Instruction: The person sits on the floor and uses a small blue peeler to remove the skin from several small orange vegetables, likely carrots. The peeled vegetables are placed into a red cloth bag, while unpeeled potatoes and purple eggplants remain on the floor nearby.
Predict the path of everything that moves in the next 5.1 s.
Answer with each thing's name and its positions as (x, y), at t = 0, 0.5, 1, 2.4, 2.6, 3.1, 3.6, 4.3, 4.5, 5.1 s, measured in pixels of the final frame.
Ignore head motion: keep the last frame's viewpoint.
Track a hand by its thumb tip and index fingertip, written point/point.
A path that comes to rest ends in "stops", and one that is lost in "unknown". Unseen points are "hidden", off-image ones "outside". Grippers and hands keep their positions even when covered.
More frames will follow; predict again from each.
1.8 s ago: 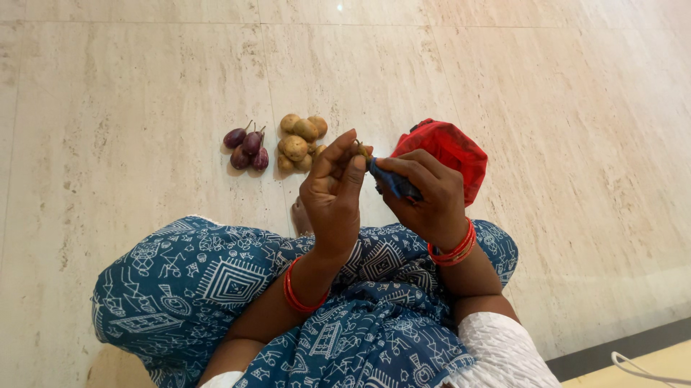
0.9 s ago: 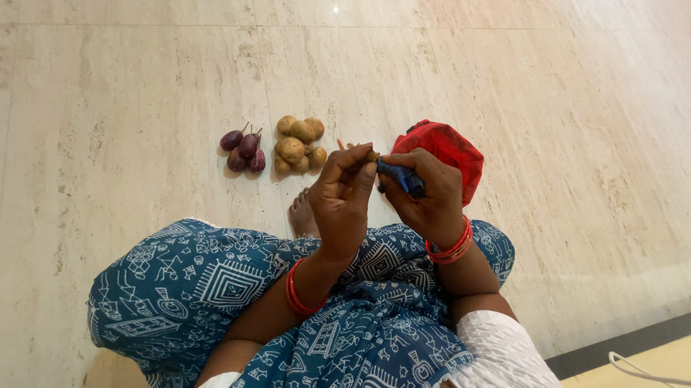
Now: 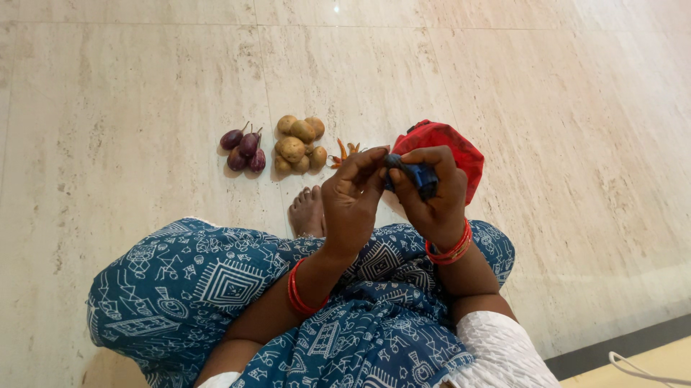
blue cloth: (415, 176) (407, 180) (416, 176) (405, 179) (409, 179) (407, 175) (419, 155) hidden hidden hidden
yellow-green chili pepper: (385, 162) (381, 159) hidden (367, 158) (376, 158) (372, 157) (376, 163) (369, 143) hidden hidden
left hand: (385, 172)/(384, 151) (378, 166)/(379, 145) (390, 175)/(388, 152) (368, 167)/(365, 146) (379, 169)/(380, 148) (375, 167)/(376, 148) (377, 166)/(371, 149) (357, 158)/(350, 144) (362, 162)/(359, 149) (379, 167)/(381, 157)
right hand: (393, 172)/(408, 160) (385, 176)/(398, 165) (393, 173)/(408, 161) (385, 175)/(395, 162) (385, 175)/(399, 163) (386, 172)/(399, 158) (410, 161)/(403, 149) (369, 143)/(375, 144) (343, 182)/(351, 184) (422, 147)/(434, 147)

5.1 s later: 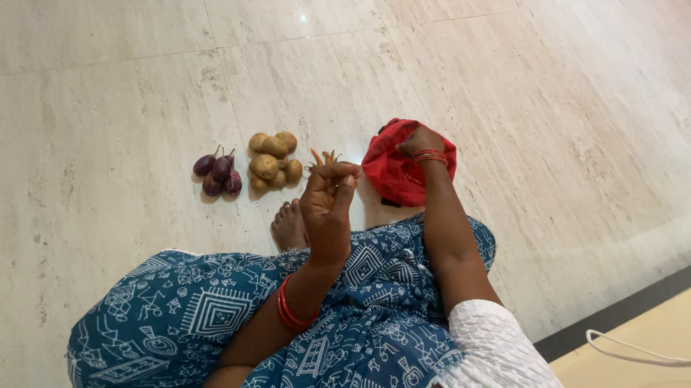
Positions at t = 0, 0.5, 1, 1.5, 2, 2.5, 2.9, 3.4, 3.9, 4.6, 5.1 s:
blue cloth: hidden hidden hidden hidden hidden hidden (383, 170) (389, 169) (359, 177) (379, 181) (377, 189)
left hand: (350, 179)/(351, 169) (361, 182)/(364, 177) (362, 183)/(366, 176) (364, 183)/(368, 178) (363, 184)/(367, 180) (354, 178)/(356, 171) (348, 174)/(349, 157) (366, 182)/(374, 174) (340, 176)/(345, 160) (359, 182)/(357, 170) (342, 179)/(343, 164)
right hand: (398, 150)/(410, 148) (373, 179)/(380, 177) (384, 170)/(396, 167) (385, 172)/(393, 173) (374, 173)/(385, 177) (401, 141)/(398, 136) (362, 168)/(356, 159) (370, 158)/(377, 151) (348, 194)/(342, 170) (369, 183)/(366, 165) (362, 189)/(361, 176)

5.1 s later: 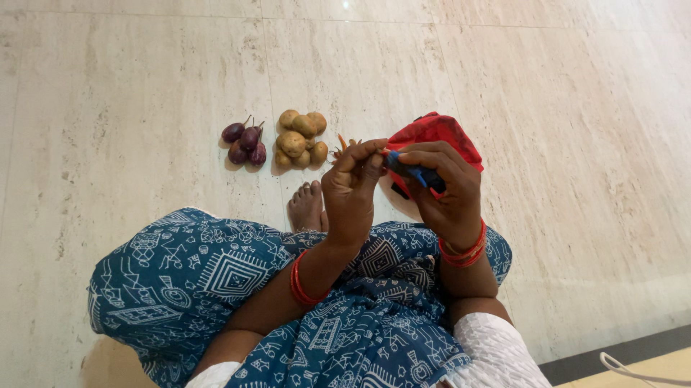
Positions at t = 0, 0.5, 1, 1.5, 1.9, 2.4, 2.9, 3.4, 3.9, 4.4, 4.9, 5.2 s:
blue cloth: (416, 171) (414, 168) (413, 168) (414, 173) (413, 173) (417, 173) (407, 178) (409, 176) (410, 167) (406, 163) (401, 162) (399, 164)
left hand: (380, 158)/(382, 144) (381, 157)/(383, 141) (392, 165)/(391, 141) (383, 161)/(383, 145) (379, 159)/(379, 142) (386, 161)/(388, 145) (370, 155)/(368, 138) (385, 161)/(388, 142) (387, 162)/(386, 137) (387, 158)/(385, 139) (376, 153)/(378, 135) (364, 150)/(367, 132)
right hand: (399, 170)/(402, 156) (397, 170)/(400, 153) (402, 169)/(403, 151) (399, 170)/(402, 155) (399, 173)/(402, 157) (404, 169)/(406, 154) (395, 177)/(396, 159) (393, 175)/(398, 157) (402, 165)/(403, 146) (396, 162)/(399, 143) (396, 162)/(392, 142) (393, 165)/(389, 144)

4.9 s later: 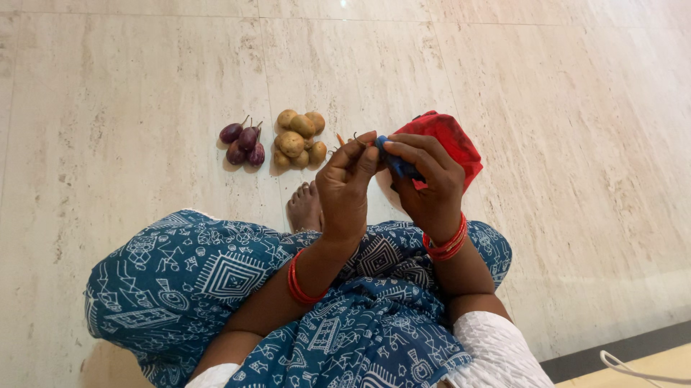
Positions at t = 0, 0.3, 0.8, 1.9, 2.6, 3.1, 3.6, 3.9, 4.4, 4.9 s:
left hand: (373, 153)/(375, 134) (361, 150)/(364, 132) (362, 150)/(359, 133) (369, 154)/(363, 132) (387, 162)/(387, 152) (367, 152)/(367, 140) (378, 157)/(379, 138) (383, 159)/(383, 137) (386, 162)/(386, 139) (376, 156)/(368, 132)

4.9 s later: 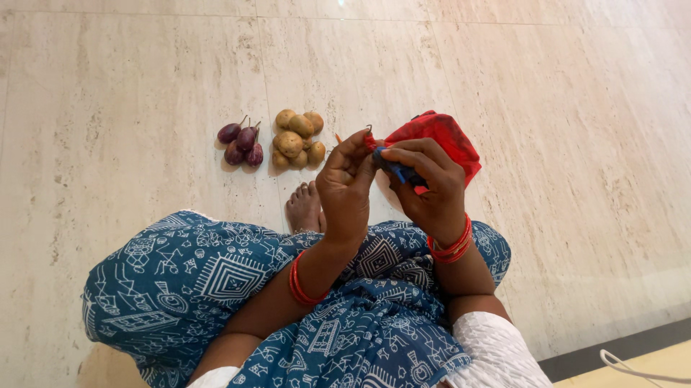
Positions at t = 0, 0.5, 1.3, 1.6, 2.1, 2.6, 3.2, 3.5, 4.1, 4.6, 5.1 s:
blue cloth: (396, 169) (404, 165) (405, 164) (401, 164) (405, 169) (401, 167) (408, 161) (404, 166) (403, 168) (404, 169) (408, 162)
red chili pepper: (370, 143) (384, 148) hidden hidden (385, 145) (379, 143) (386, 149) (376, 150) (375, 151) (377, 147) hidden
left hand: (375, 157)/(367, 133) (389, 166)/(384, 144) (385, 163)/(381, 146) (379, 160)/(377, 143) (385, 163)/(381, 145) (379, 160)/(375, 142) (389, 163)/(385, 146) (371, 156)/(370, 140) (378, 158)/(377, 146) (374, 155)/(376, 139) (390, 163)/(390, 147)

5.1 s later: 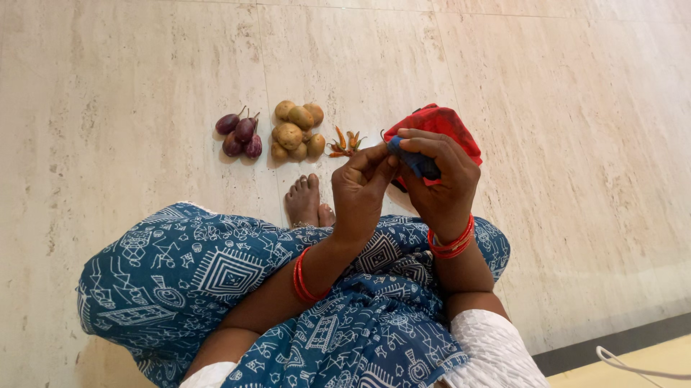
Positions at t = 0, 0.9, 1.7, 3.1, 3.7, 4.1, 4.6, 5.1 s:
red chili pepper: hidden hidden (372, 142) (385, 149) (372, 144) (387, 151) (371, 143) (385, 150)
left hand: (394, 159)/(394, 144) (392, 161)/(393, 150) (374, 152)/(373, 142) (390, 161)/(390, 152) (372, 153)/(373, 143) (393, 164)/(393, 155) (371, 153)/(370, 143) (391, 163)/(390, 152)
right hand: (395, 157)/(404, 144) (392, 163)/(404, 147) (385, 167)/(399, 149) (393, 160)/(407, 147) (385, 169)/(398, 152) (395, 161)/(410, 148) (385, 170)/(396, 152) (396, 159)/(408, 144)

